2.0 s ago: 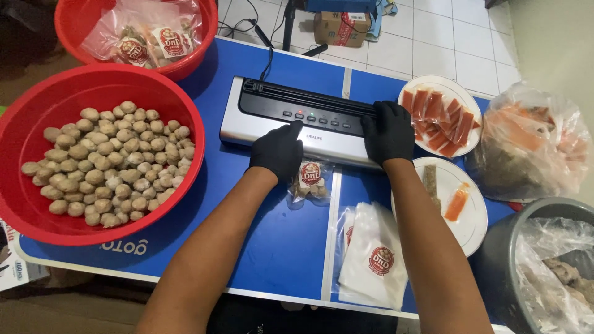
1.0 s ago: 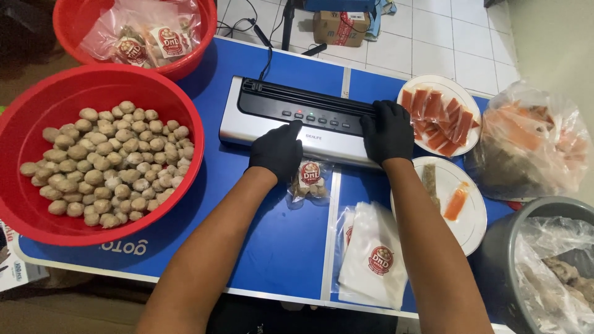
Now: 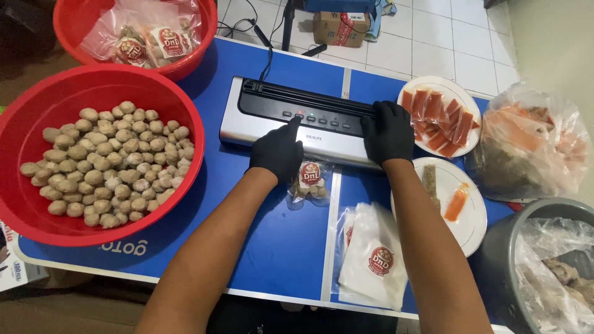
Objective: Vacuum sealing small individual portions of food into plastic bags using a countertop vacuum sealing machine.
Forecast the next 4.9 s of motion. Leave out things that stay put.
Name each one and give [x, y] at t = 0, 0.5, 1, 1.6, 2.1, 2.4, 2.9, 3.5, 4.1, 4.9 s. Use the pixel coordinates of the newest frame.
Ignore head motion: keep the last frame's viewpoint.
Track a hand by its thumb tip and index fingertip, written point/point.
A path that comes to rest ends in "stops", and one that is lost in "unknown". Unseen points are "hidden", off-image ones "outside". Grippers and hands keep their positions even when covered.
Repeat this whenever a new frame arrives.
left hand: [298, 143]/[299, 121] [299, 144]/[304, 117] [299, 146]/[294, 108] [302, 146]/[289, 112] [303, 146]/[290, 111] [303, 145]/[290, 111] [303, 145]/[290, 112] [253, 131]/[226, 108] [243, 125]/[215, 121] [239, 114]/[214, 108]
right hand: [363, 119]/[377, 105] [364, 119]/[377, 105] [363, 120]/[377, 104] [364, 120]/[377, 105] [363, 118]/[376, 104] [364, 119]/[376, 105] [364, 120]/[377, 105] [383, 141]/[403, 131] [379, 146]/[405, 143] [396, 143]/[407, 142]

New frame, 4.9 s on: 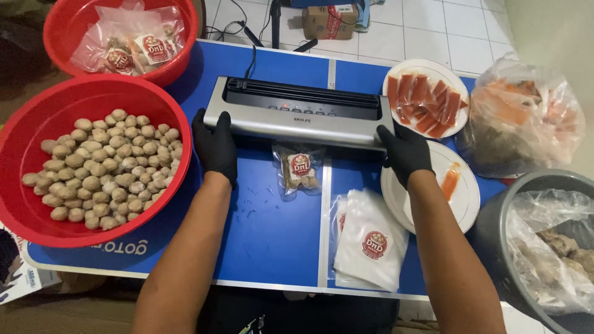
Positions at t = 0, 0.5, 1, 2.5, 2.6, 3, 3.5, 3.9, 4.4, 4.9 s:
filled meatball pouch with red logo: [299, 170] [301, 164] [311, 168] [299, 215] [298, 214] [255, 180] [84, 57] [106, 55] stops
silver and black vacuum sealer lid: [301, 122] [307, 84] [309, 63] [300, 129] [300, 129] [300, 129] [300, 129] [300, 129] [307, 71] [305, 46]
left hand: [223, 111]/[200, 107] [299, 158]/[274, 156] [319, 184]/[293, 159] [282, 196]/[288, 204] [281, 195]/[288, 201] [239, 162]/[245, 176] [56, 17]/[45, 31] [61, 47]/[43, 25] [69, 113]/[61, 94] [31, 217]/[32, 197]
right hand: [379, 127]/[392, 126] [388, 87]/[401, 89] [405, 64]/[399, 75] [314, 190]/[312, 193] [314, 189]/[310, 191] [327, 173]/[318, 169] [335, 156]/[320, 153] [341, 147]/[325, 149] [350, 84]/[351, 80] [343, 60]/[353, 39]

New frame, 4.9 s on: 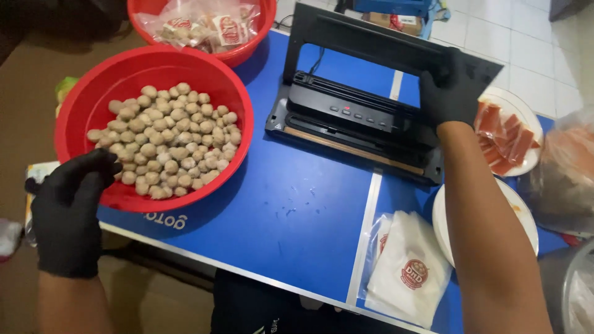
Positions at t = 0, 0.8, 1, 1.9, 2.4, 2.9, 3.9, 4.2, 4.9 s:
clear plastic bag with label: [410, 267] [410, 267] [410, 267] [392, 282] [374, 297] [359, 262] [326, 223] [359, 205] [310, 221]
left hand: [100, 172]/[104, 153] [171, 217]/[180, 211] [241, 229]/[250, 221] [339, 285]/[353, 275] [346, 292]/[354, 283] [338, 292]/[335, 295] [315, 259]/[313, 258] [308, 248]/[307, 240] [292, 243]/[294, 228]
right hand: [428, 73]/[444, 52] [422, 233]/[421, 217] [395, 276]/[417, 247] [399, 331]/[391, 325] outside [351, 314]/[365, 278] [342, 254]/[340, 231] [374, 238]/[369, 228] [349, 258]/[348, 255]

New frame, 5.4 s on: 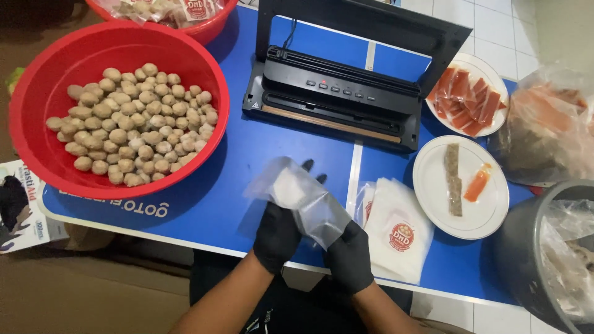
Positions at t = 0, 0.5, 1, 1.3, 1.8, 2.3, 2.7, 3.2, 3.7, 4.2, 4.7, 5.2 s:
clear plastic bag with label: [300, 199] [291, 202] [236, 193] [71, 141] [71, 135] [78, 137] [75, 141] [83, 139] [82, 137] [94, 111] [100, 110] [101, 105]
handful of small meatballs: hidden hidden hidden hidden hidden hidden [162, 89] [175, 122] [141, 129] [123, 107] [122, 110] [116, 110]
left hand: [272, 192]/[299, 168] [265, 194]/[271, 154] [230, 201]/[216, 154] [154, 185]/[156, 145] outside/[43, 119] outside/[19, 100] outside/[9, 109] outside/[27, 107] [14, 142]/[34, 110] [66, 115]/[86, 81] [65, 119]/[77, 75] [60, 97]/[85, 80]
right hand: [320, 226]/[319, 218] [312, 231]/[313, 216] [297, 239]/[292, 211] [236, 172]/[226, 149] [155, 160]/[157, 129] [158, 126]/[158, 107] [149, 61]/[142, 73] [159, 121]/[152, 104] [132, 126]/[128, 112] [134, 115]/[135, 102] [138, 105]/[138, 94] [146, 93]/[148, 81]

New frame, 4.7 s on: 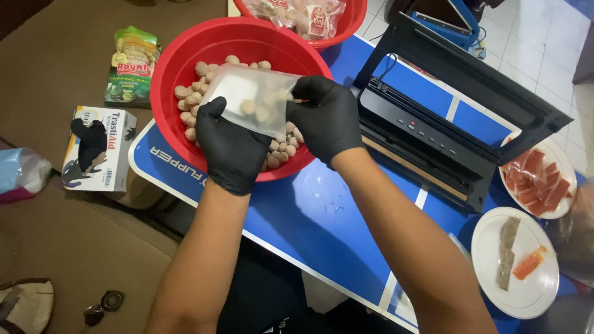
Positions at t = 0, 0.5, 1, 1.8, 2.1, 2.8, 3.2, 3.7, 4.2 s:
clear plastic bag with label: [249, 99] [251, 96] [302, 124] [453, 258] [480, 269] [460, 265] [455, 257] [460, 267] [470, 276]
handful of small meatballs: [264, 104] [260, 103] [297, 123] [416, 254] [430, 259] [415, 255] [414, 255] [416, 257] [421, 261]
left hand: [224, 100]/[237, 63] [229, 81]/[244, 70] [291, 123]/[310, 122] [436, 285]/[435, 249] [421, 264]/[429, 266] [426, 266]/[428, 244] [410, 238]/[420, 243] [428, 258]/[430, 245] [438, 289]/[439, 262]
right hand: [282, 105]/[285, 95] [293, 97]/[295, 86] [308, 181]/[308, 160] [528, 301]/[530, 310] [559, 318]/[545, 315] [527, 311]/[535, 317] [518, 301]/[524, 295] [522, 304]/[523, 297] [531, 314]/[534, 309]

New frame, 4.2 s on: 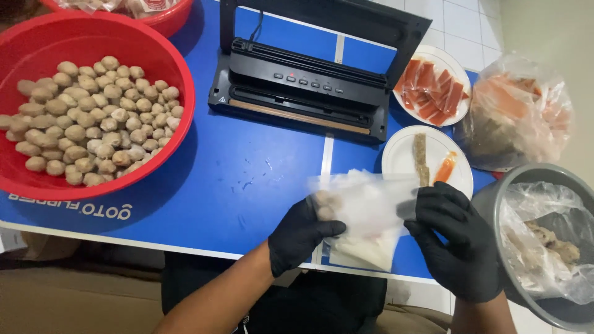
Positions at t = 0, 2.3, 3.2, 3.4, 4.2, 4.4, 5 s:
clear plastic bag with label: [362, 204] [343, 201] [324, 202] [323, 206] [339, 207] [345, 218] [337, 229]
handful of small meatballs: [324, 206] [309, 207] [296, 206] [294, 211] [304, 219] [310, 229] [306, 237]
large meatball: hidden [439, 207] [386, 206] [373, 210] [345, 213] [341, 222] [325, 230]
left hand: [341, 226]/[343, 200] [299, 190]/[312, 186] [287, 195]/[298, 186] [284, 195]/[300, 189] [295, 200]/[322, 192] [304, 208]/[323, 200] [307, 210]/[331, 219]
right hand: [411, 219]/[411, 214] [454, 214]/[438, 192] [377, 228]/[384, 190] [371, 236]/[377, 189] [378, 239]/[381, 206] [366, 247]/[374, 194] [358, 249]/[358, 249]

